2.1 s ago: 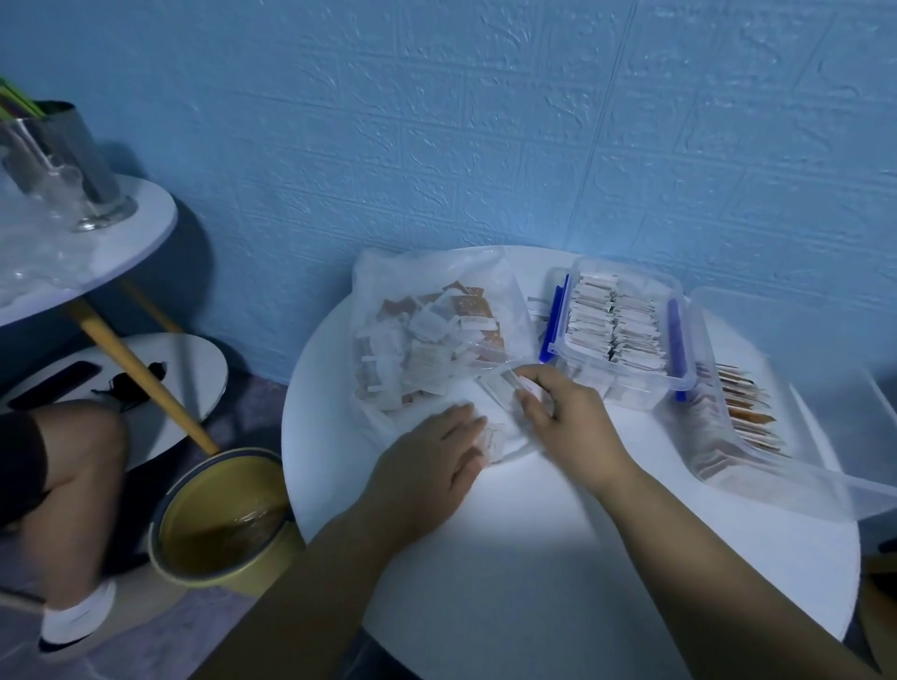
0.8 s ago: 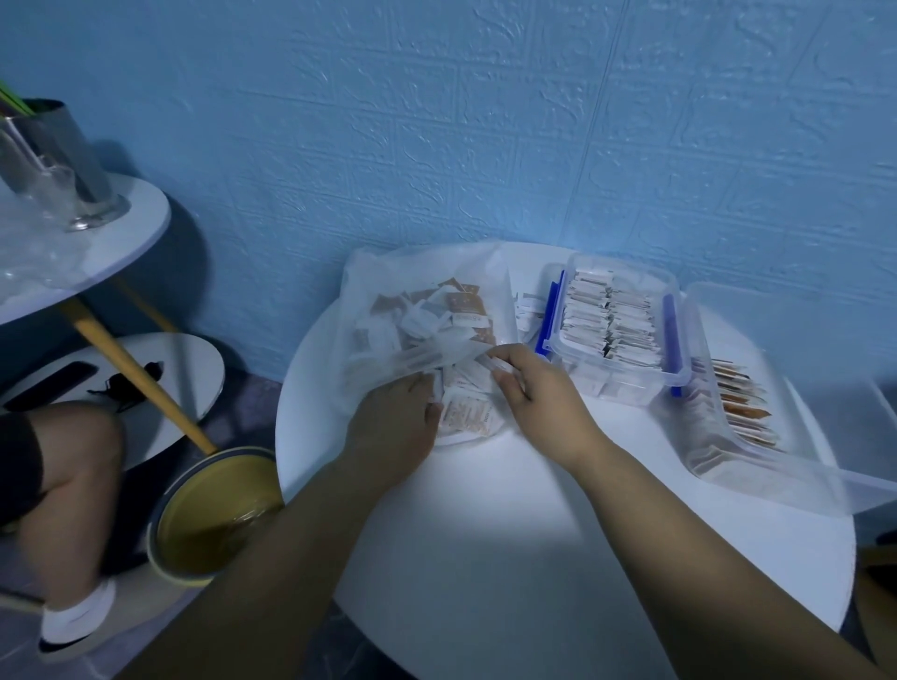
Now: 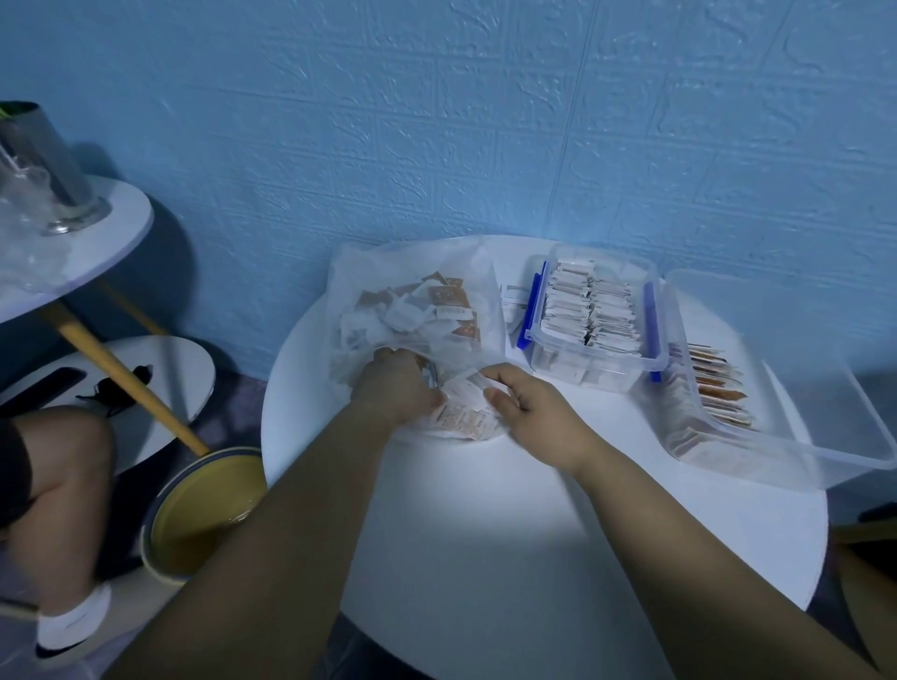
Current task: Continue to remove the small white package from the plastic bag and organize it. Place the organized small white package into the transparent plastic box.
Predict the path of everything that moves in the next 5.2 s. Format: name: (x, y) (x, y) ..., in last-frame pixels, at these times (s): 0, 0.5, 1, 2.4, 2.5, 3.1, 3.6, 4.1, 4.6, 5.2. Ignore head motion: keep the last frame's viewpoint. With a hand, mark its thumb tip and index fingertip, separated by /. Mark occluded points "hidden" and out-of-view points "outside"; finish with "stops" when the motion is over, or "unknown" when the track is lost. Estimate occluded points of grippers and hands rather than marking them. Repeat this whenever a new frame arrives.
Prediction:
stack of small white packets: (495, 388) (501, 380) (498, 369) (570, 441) (563, 443) (548, 458) (566, 433) (640, 258) (613, 264) (608, 278)
left hand: (444, 395)/(421, 369) (456, 361)/(445, 361) (409, 369)/(404, 353) (556, 453)/(568, 427) (561, 457)/(566, 426) (545, 466)/(539, 428) (557, 434)/(549, 412) (603, 335)/(565, 296) (614, 348)/(568, 298) (609, 351)/(565, 294)
right hand: (486, 385)/(469, 375) (505, 378)/(488, 368) (505, 370)/(490, 358) (596, 448)/(586, 416) (591, 442)/(585, 398) (560, 468)/(545, 439) (568, 440)/(557, 424) (651, 258)/(641, 236) (625, 254)/(616, 251) (615, 273)/(604, 268)

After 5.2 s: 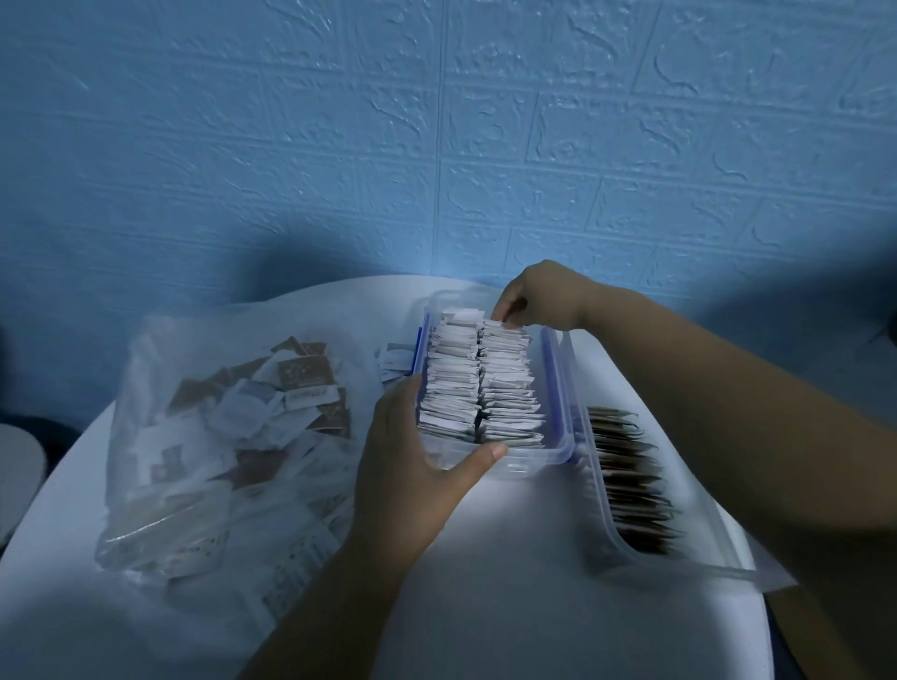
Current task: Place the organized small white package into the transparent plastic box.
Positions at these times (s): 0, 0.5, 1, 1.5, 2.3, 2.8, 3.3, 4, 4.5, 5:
translucent plastic bag of packets: (235, 442) (235, 442) (235, 442) (235, 442) (235, 442) (235, 442) (258, 428) (287, 466) (322, 486) (304, 441)
stack of white-backed brown packets: hidden hidden (287, 578) (284, 568) (323, 565) (290, 591) (156, 545) (165, 553) (178, 581) (166, 603)
left hand: (499, 446)/(441, 371) (430, 429)/(411, 388) (219, 603)/(228, 549) (216, 581)/(211, 494) (278, 593)/(254, 551) (268, 561)/(283, 563) (151, 554)/(140, 533) (158, 563)/(146, 535) (183, 580)/(159, 566) (173, 607)/(156, 578)
right hand: (508, 323)/(496, 315) (487, 313)/(472, 311) (313, 550)/(293, 504) (271, 601)/(292, 484) (337, 583)/(318, 545) (314, 576)/(299, 551) (280, 401)/(337, 347) (327, 373)/(306, 388) (302, 365)/(328, 402) (330, 291)/(322, 318)

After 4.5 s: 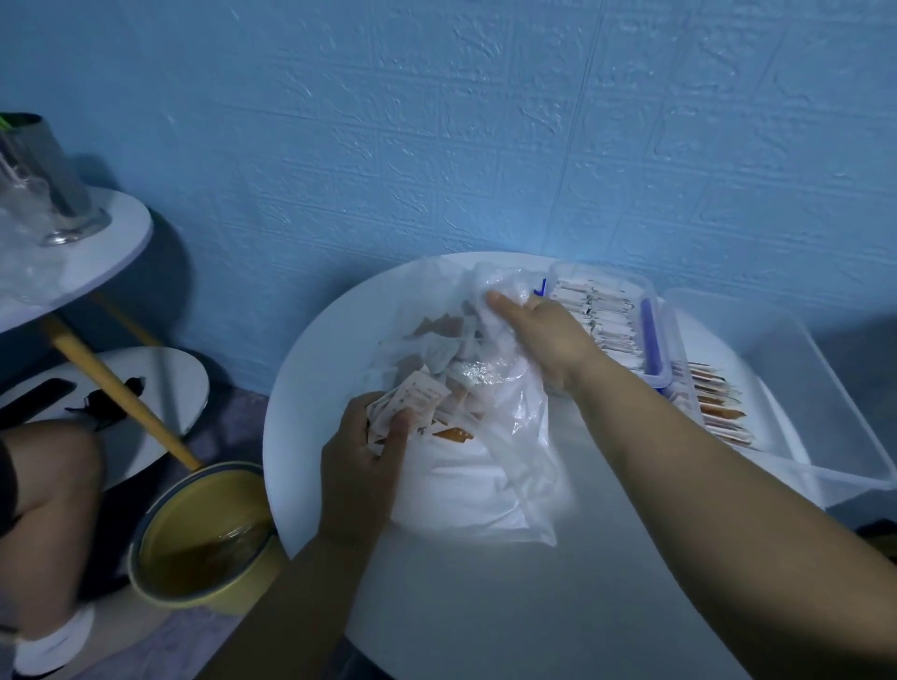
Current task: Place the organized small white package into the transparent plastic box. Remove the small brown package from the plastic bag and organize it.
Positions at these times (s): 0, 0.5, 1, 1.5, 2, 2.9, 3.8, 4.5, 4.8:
translucent plastic bag of packets: (469, 386) (452, 358) (459, 369) (446, 370) stops
stack of white-backed brown packets: (408, 404) (408, 409) (405, 405) (412, 405) (408, 406) (595, 514) (590, 519) (735, 332) (691, 346)
left hand: (410, 404)/(393, 397) (412, 413)/(396, 399) (407, 409)/(387, 397) (410, 411)/(393, 398) (407, 409)/(390, 394) (603, 524)/(613, 501) (573, 522)/(575, 487) (740, 427)/(694, 389) (735, 418)/(679, 385)
right hand: (481, 288)/(490, 320) (500, 241)/(484, 263) (478, 276)/(497, 284) (469, 436)/(464, 431) (469, 417)/(472, 419) (623, 481)/(626, 455) (586, 526)/(573, 489) (745, 341)/(736, 320) (696, 360)/(693, 343)

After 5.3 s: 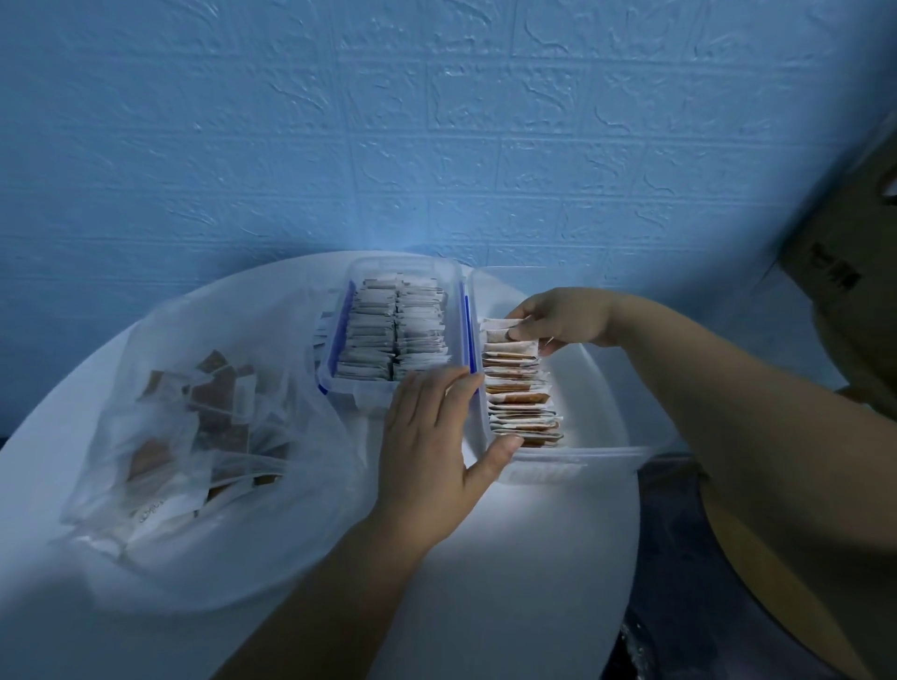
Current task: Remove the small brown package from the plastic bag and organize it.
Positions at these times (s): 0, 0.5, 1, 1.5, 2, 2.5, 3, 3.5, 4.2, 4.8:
stack of brown and white packets: hidden hidden hidden hidden hidden (209, 469) (205, 515) (260, 482) (103, 503) (122, 502)
left hand: (511, 416)/(476, 379) (511, 417)/(476, 379) (484, 402)/(463, 367) (168, 540)/(189, 525) (198, 534)/(193, 504) (184, 540)/(175, 501) (154, 558)/(181, 495) (124, 502)/(142, 478) (88, 517)/(73, 504) (99, 518)/(88, 504)
right hand: (505, 331)/(502, 333) (509, 340)/(507, 332) (504, 325)/(496, 307) (222, 543)/(211, 539) (240, 493)/(216, 435) (214, 499)/(200, 432) (204, 522)/(252, 512) (265, 477)/(244, 468) (204, 484)/(254, 499) (212, 460)/(246, 483)

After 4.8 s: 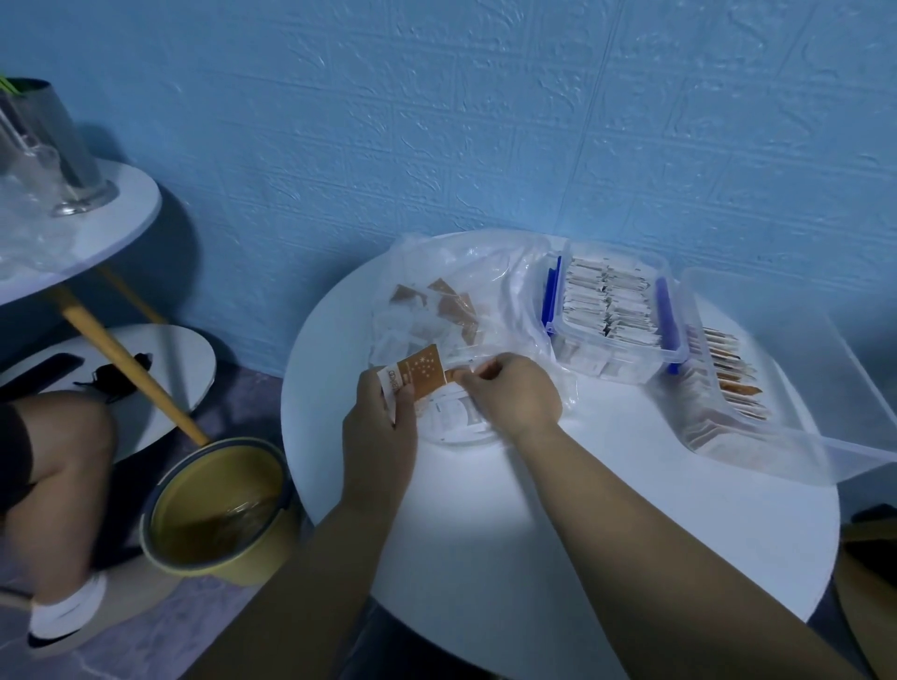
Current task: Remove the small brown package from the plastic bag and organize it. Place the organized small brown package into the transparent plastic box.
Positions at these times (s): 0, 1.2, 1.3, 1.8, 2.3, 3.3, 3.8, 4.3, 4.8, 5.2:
stack of brown and white packets: (416, 374) (550, 404) (564, 416) (584, 467) (569, 464) (772, 316) (709, 318) (709, 320) (717, 320) (717, 320)
left hand: (406, 380)/(392, 370) (542, 404)/(530, 389) (557, 429)/(552, 398) (579, 479)/(585, 434) (572, 483)/(559, 422) (782, 400)/(727, 331) (750, 378)/(697, 350) (749, 378)/(698, 350) (604, 341)/(595, 333) (401, 328)/(361, 316)
right hand: (459, 367)/(483, 392) (581, 401)/(583, 382) (592, 415)/(598, 395) (608, 420)/(590, 420) (572, 472)/(558, 445) (780, 328)/(771, 310) (711, 326)/(699, 318) (696, 324)/(702, 318) (710, 277)/(705, 273) (481, 363)/(473, 314)

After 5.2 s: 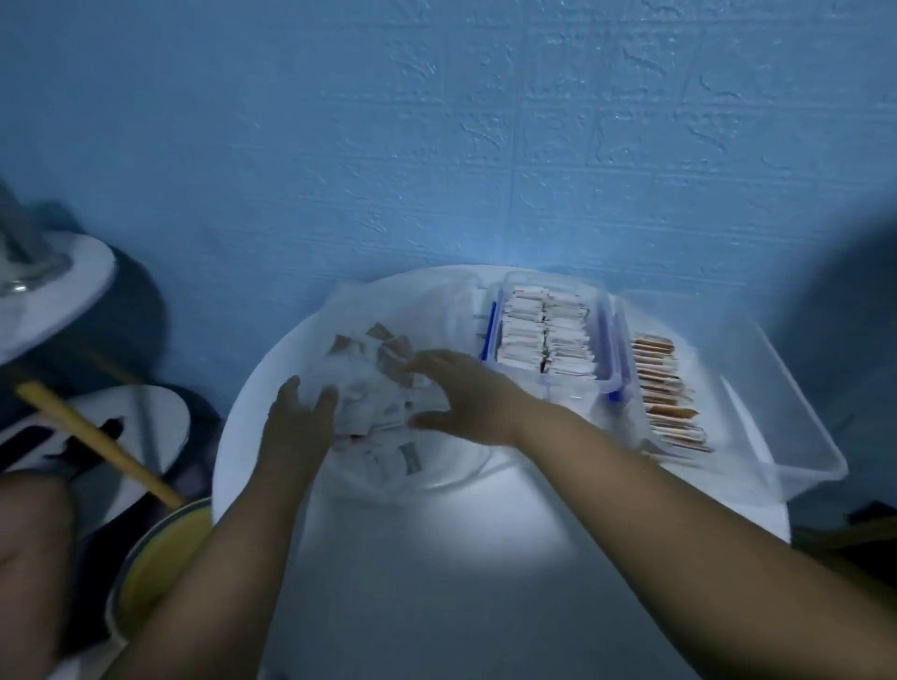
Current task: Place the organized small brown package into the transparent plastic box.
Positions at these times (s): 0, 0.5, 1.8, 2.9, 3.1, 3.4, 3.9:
translucent plastic bag of packets: (392, 386) (399, 418) (397, 369) (384, 369) stops
small bunch of brown and white packets: hidden hidden (450, 414) (427, 418) (374, 397) (426, 447) (364, 410)
left hand: (332, 383)/(295, 373) (320, 383)/(327, 382) (327, 357)/(325, 380) (390, 425)/(396, 425) (352, 389)/(359, 387) (386, 423)/(412, 427) (368, 406)/(365, 393)
right hand: (410, 412)/(402, 362) (409, 404)/(411, 361) (429, 274)/(428, 275) (442, 432)/(454, 426) (479, 396)/(482, 389) (438, 427)/(434, 411) (440, 445)/(443, 402)

